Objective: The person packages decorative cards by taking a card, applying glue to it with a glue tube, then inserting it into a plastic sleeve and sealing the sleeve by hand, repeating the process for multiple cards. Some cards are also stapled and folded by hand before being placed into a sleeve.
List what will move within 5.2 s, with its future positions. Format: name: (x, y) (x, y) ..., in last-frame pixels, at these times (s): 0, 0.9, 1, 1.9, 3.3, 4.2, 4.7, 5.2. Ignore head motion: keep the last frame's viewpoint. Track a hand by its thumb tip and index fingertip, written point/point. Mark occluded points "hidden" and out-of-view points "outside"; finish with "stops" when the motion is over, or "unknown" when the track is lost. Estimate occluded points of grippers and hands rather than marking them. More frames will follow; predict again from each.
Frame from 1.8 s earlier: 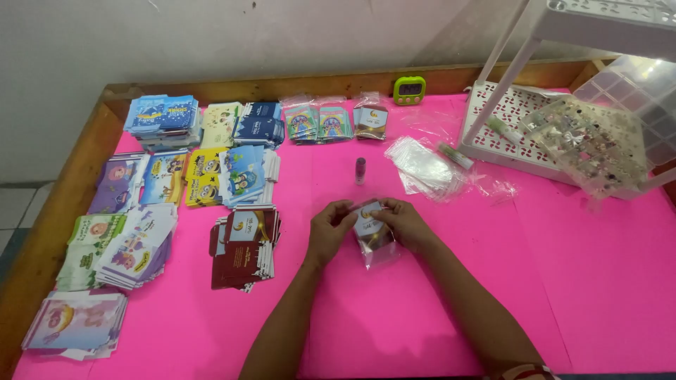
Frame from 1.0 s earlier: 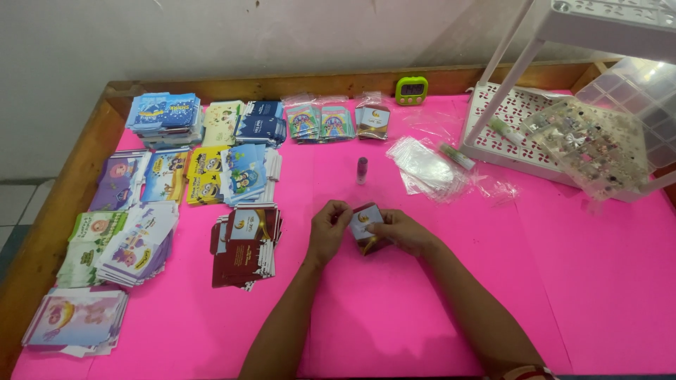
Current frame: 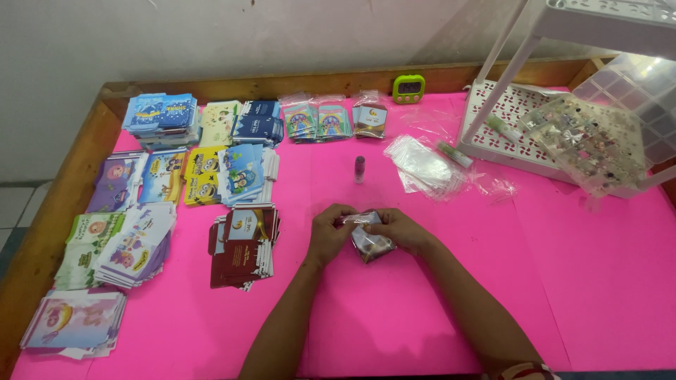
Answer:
maroon card in clear plastic sleeve: (370, 235) (368, 226) (367, 226) (379, 118) (371, 118) stops
maroon envelope card with white back: (244, 239) (244, 239) (244, 239) (244, 239) (243, 247) (241, 258) (267, 235) (359, 217)
left hand: (357, 222)/(357, 215) (348, 210)/(351, 207) (346, 209)/(346, 201) (341, 210)/(341, 199) (349, 214)/(353, 209) (353, 217)/(358, 211) (344, 210)/(352, 203) (346, 212)/(337, 187)
right hand: (367, 230)/(362, 225) (377, 229)/(373, 218) (382, 229)/(379, 219) (398, 129)/(405, 118) (264, 285)/(265, 254) (266, 271)/(265, 256) (301, 236)/(293, 230) (393, 201)/(382, 212)

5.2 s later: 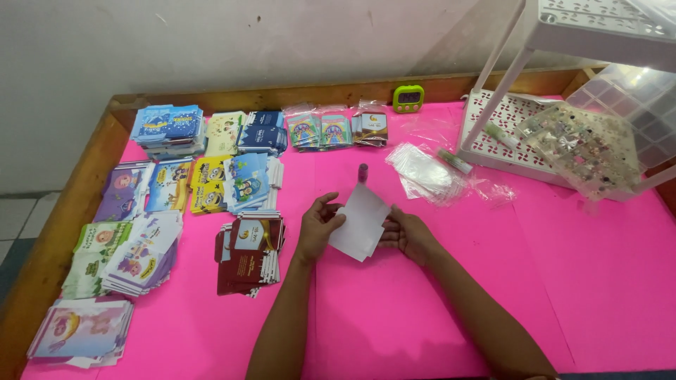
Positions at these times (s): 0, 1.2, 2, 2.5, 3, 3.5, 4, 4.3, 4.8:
maroon envelope card with white back: (360, 222) (372, 232) (375, 217) stops
purple glue stick: (362, 174) (362, 174) (362, 174) (362, 174) (362, 174) (358, 175) (366, 206) (366, 218) (356, 221)
left hand: (347, 217)/(338, 193) (355, 221)/(350, 198) (343, 214)/(335, 190) (344, 215)/(336, 190) (340, 217)/(337, 194) (331, 219)/(332, 192) stops
right hand: (393, 206)/(382, 218) (383, 221)/(396, 193) (370, 250)/(365, 234) (370, 241)/(371, 240) (375, 215)/(377, 199) (353, 181)/(358, 165) (374, 217)/(369, 189) (369, 225)/(366, 214) (364, 231)/(357, 202)

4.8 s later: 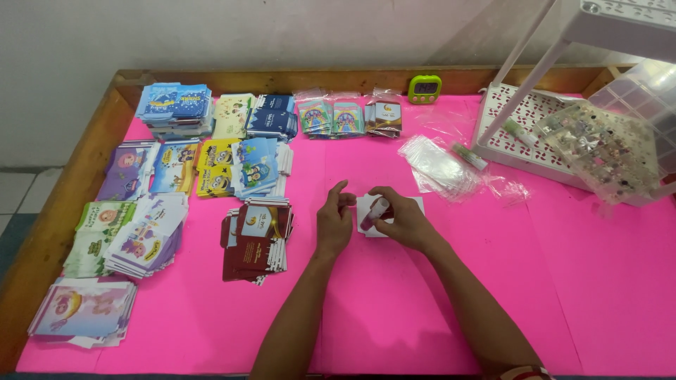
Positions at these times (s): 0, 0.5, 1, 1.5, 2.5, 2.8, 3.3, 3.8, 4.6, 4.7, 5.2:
purple glue stick: (374, 214) (364, 220) (365, 220) (362, 211) (375, 218) (370, 219) (390, 221) (410, 224) (374, 160) stops
left hand: (343, 211)/(347, 182) (341, 211)/(339, 178) (366, 239)/(347, 176) (370, 238)/(352, 181) (351, 223)/(344, 174) (356, 222)/(347, 175) (359, 223)/(351, 179) (360, 223)/(355, 182) (362, 220)/(359, 183) (358, 218)/(356, 183) (356, 216)/(354, 182)
right hand: (377, 224)/(371, 194) (366, 231)/(361, 209) (365, 232)/(360, 211) (363, 224)/(357, 201) (368, 228)/(371, 208) (369, 232)/(366, 212) (391, 230)/(382, 206) (421, 228)/(414, 216) (370, 169)/(374, 156) (371, 168)/(379, 146) (382, 197)/(377, 189)

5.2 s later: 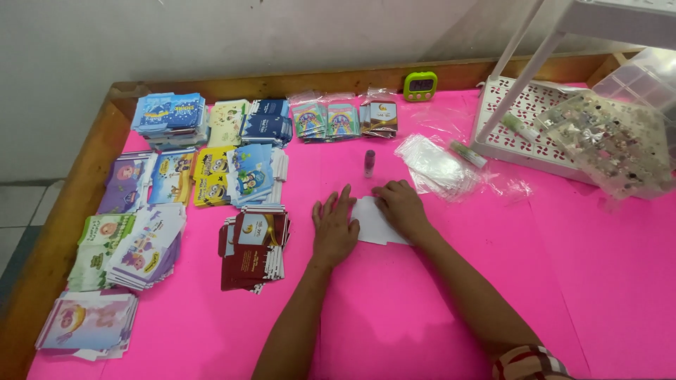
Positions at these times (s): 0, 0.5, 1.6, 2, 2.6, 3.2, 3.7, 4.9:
maroon envelope card with white back: (380, 222) (382, 223) (381, 225) (384, 226) (385, 226) (387, 225) (387, 225) (389, 242)
left hand: (353, 221)/(349, 187) (359, 215)/(357, 207) (348, 218)/(343, 187) (361, 224)/(358, 193) (358, 237)/(363, 200) (361, 236)/(362, 225) (360, 234)/(364, 224) (356, 224)/(361, 214)
right hand: (380, 201)/(374, 193) (382, 200)/(380, 196) (378, 209)/(368, 207) (379, 205)/(370, 200) (366, 225)/(366, 207) (366, 226)/(366, 207) (365, 242)/(364, 207) (386, 212)/(382, 197)

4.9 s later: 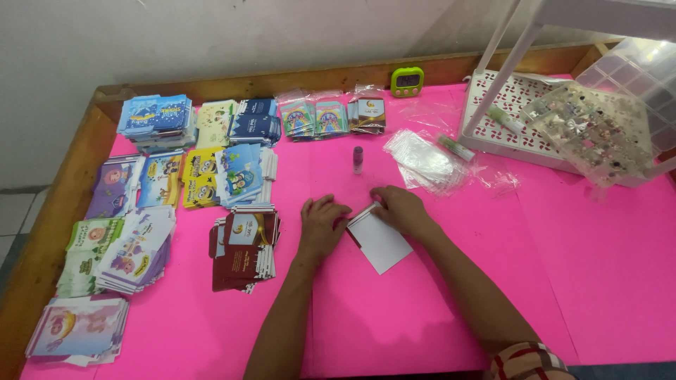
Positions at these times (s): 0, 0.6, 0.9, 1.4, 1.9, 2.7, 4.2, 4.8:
maroon envelope card with white back: (379, 239) (377, 242) (383, 242) (366, 228) (363, 238) (363, 230) (360, 225) (356, 201)
right hand: (376, 208)/(371, 194) (369, 219)/(371, 207) (373, 222)/(371, 203) (373, 210)/(374, 203) (372, 224)/(373, 214) (368, 227)/(369, 220) (358, 202)/(359, 191) (365, 195)/(366, 205)

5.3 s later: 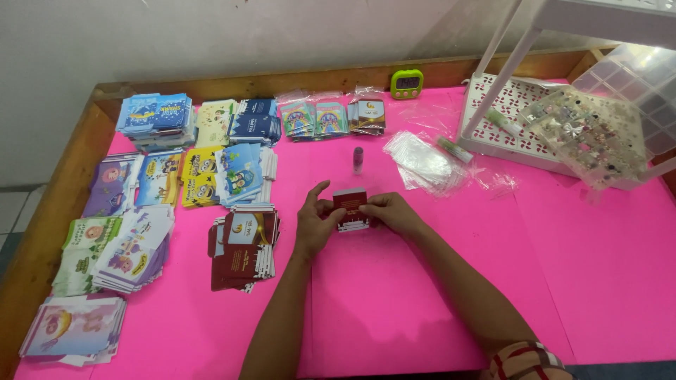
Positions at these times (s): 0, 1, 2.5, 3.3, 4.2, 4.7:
clear plastic sleeve: hidden (419, 163) (343, 219) (351, 205) (353, 215) (353, 237)
left hand: (343, 213)/(327, 182) (339, 210)/(327, 184) (325, 197)/(345, 203) (342, 208)/(346, 208) stops
right hand: (361, 209)/(362, 215) (402, 175)/(404, 175) (361, 220)/(354, 214) (366, 200)/(370, 181) (359, 205)/(359, 205) (354, 216)/(354, 215)

